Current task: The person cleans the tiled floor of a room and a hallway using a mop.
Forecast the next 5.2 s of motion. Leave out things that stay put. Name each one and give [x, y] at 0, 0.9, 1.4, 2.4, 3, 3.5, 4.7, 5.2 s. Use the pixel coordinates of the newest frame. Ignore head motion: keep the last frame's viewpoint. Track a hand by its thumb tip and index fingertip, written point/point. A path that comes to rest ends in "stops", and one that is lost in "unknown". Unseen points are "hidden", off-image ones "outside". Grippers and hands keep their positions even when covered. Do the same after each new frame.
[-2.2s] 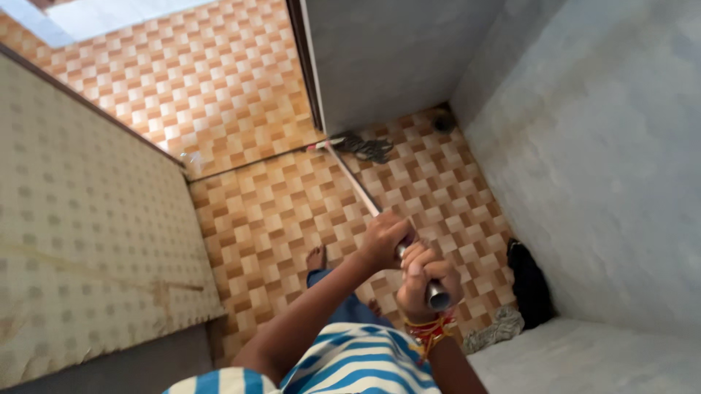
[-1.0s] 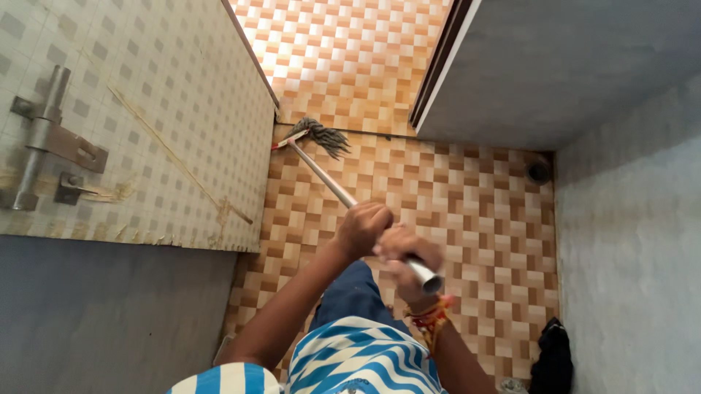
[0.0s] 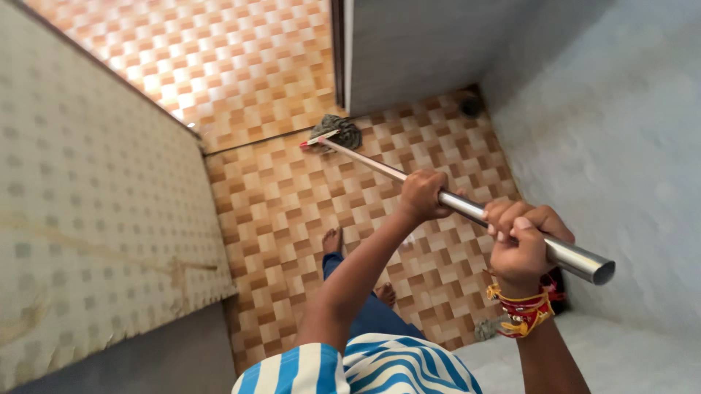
string mop with metal handle: [389, 172] [371, 195] [231, 155] [255, 139] [315, 146] [337, 158] [393, 129] [352, 124]
left hand: [463, 190]/[440, 191] [509, 245]/[474, 234] [312, 162]/[298, 172] [327, 139]/[309, 143] [387, 159]/[373, 154] [400, 174]/[393, 171] [446, 166]/[431, 167] [391, 147]/[380, 157]
right hand: [522, 220]/[523, 230] [576, 322]/[636, 355] [312, 187]/[327, 190] [328, 149]/[338, 157] [410, 171]/[416, 180] [402, 186]/[411, 195] [438, 209]/[473, 215] [360, 179]/[373, 190]

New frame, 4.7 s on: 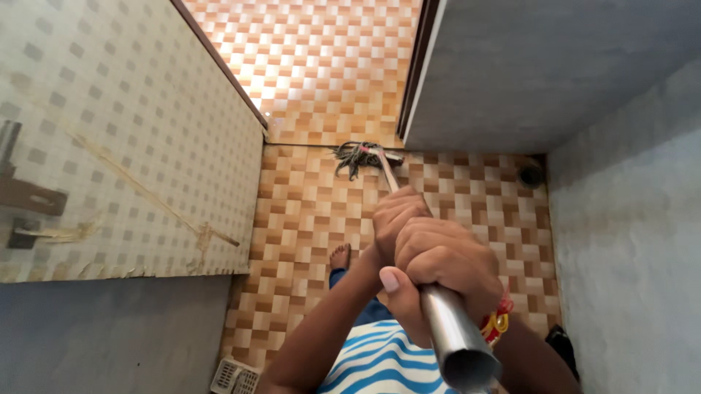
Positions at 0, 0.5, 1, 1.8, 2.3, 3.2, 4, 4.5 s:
string mop with metal handle: [391, 181] [374, 163] [373, 175] [375, 175] [361, 162] [367, 161] [359, 134] [362, 163]
left hand: [439, 228]/[426, 224] [403, 193]/[391, 199] [396, 199]/[392, 204] [379, 201]/[381, 210] [387, 183]/[377, 191] [393, 194]/[384, 204] [415, 130]/[408, 122] [404, 174]/[399, 171]
right hand: [391, 263]/[416, 279] [364, 213]/[371, 226] [364, 222]/[377, 233] [358, 221]/[375, 233] [346, 203]/[360, 214] [359, 210]/[371, 220] [385, 117]/[394, 114] [369, 189]/[384, 200]

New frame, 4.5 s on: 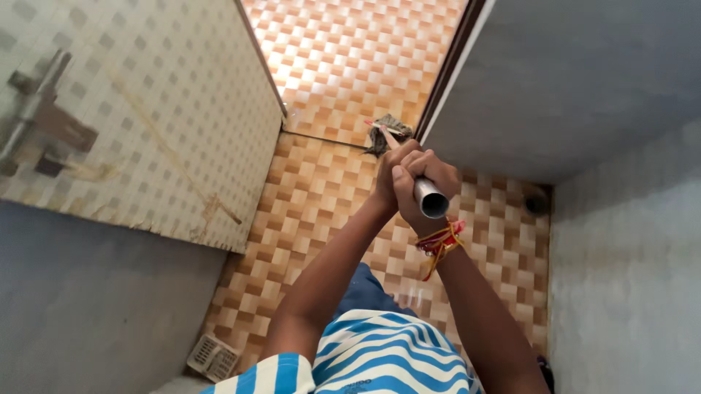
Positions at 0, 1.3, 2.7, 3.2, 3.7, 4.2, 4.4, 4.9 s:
string mop with metal handle: [393, 143] [314, 112] [428, 146] [454, 136] [456, 131] [456, 159] [443, 158] [486, 143]
left hand: [429, 163]/[424, 161] [353, 123]/[345, 132] [454, 127]/[438, 136] [468, 122]/[453, 138] [476, 116]/[461, 125] [477, 139]/[470, 149] [457, 147]/[450, 155] [518, 110]/[503, 118]
right hand: [400, 165]/[413, 177] [329, 132]/[341, 140] [497, 123]/[507, 121] [520, 121]/[538, 122] [521, 113]/[532, 117] [545, 140]/[551, 143] [522, 152]/[534, 148] [599, 84]/[603, 80]

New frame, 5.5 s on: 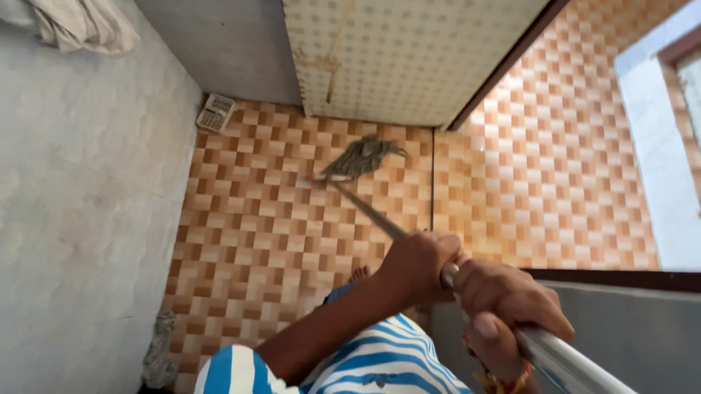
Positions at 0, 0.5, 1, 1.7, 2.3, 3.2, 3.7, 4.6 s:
string mop with metal handle: [388, 227] [362, 156] [401, 131] [349, 147] [345, 121] [406, 74] [462, 51] [317, 119]
left hand: [464, 275]/[451, 258] [414, 160]/[403, 164] [458, 111]/[442, 126] [417, 107]/[390, 115] [393, 55]/[380, 74] [405, 87]/[405, 100] [454, 40]/[446, 64] [317, 126]/[316, 135]
right hand: [486, 311]/[499, 313] [412, 182]/[424, 191] [504, 119]/[509, 114] [440, 92]/[448, 74] [407, 5]/outside [487, 72]/[499, 61] [563, 8]/outside [377, 124]/[383, 112]

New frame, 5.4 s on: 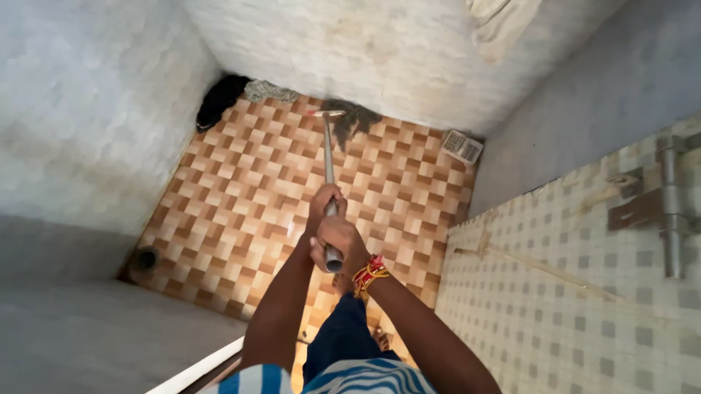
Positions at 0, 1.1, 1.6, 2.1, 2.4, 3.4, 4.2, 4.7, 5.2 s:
string mop with metal handle: [330, 175] [372, 169] [323, 330] [256, 231] [247, 153] [341, 39] [330, 39] [221, 57] [272, 5]
left hand: [345, 198]/[339, 198] [386, 192]/[376, 193] [350, 331]/[342, 334] [301, 234]/[293, 246] [301, 156]/[288, 167] [383, 41]/[378, 47] [350, 57]/[354, 76] [254, 68]/[247, 65] outside
right hand: [315, 240]/[325, 244] [350, 221]/[363, 227] outside [304, 299]/[318, 296] [297, 177]/[302, 175] [402, 39]/[401, 41] [407, 19]/[413, 3] [254, 59]/[262, 51] outside

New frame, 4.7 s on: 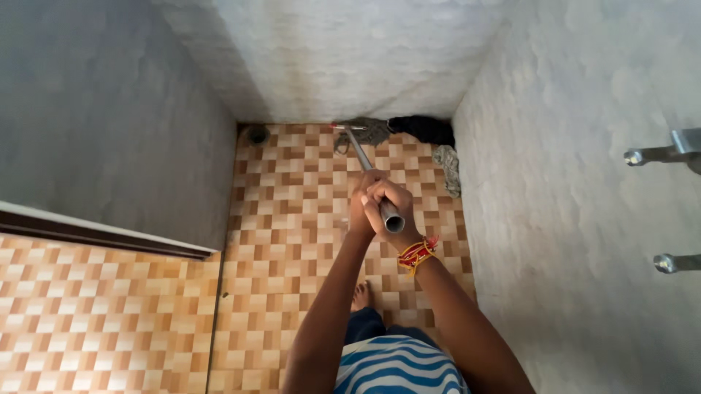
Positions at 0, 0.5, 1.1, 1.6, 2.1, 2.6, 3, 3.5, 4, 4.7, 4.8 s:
string mop with metal handle: [365, 163] [441, 193] [482, 232] [477, 226] [478, 251] [505, 290] [453, 322] [426, 384] [431, 391] outside outside
chrome tap handle: [690, 263] [690, 263] outside outside outside outside outside hidden hidden hidden hidden
left hand: [384, 191]/[383, 183] [522, 232]/[502, 228] [571, 271]/[549, 274] [567, 266]/[541, 268] [565, 299]/[544, 298] [580, 348]/[572, 334] [523, 368]/[504, 355] outside outside outside outside
right hand: [368, 201]/[380, 205] [512, 233]/[545, 216] outside outside [626, 244]/[619, 244] outside outside outside outside outside outside

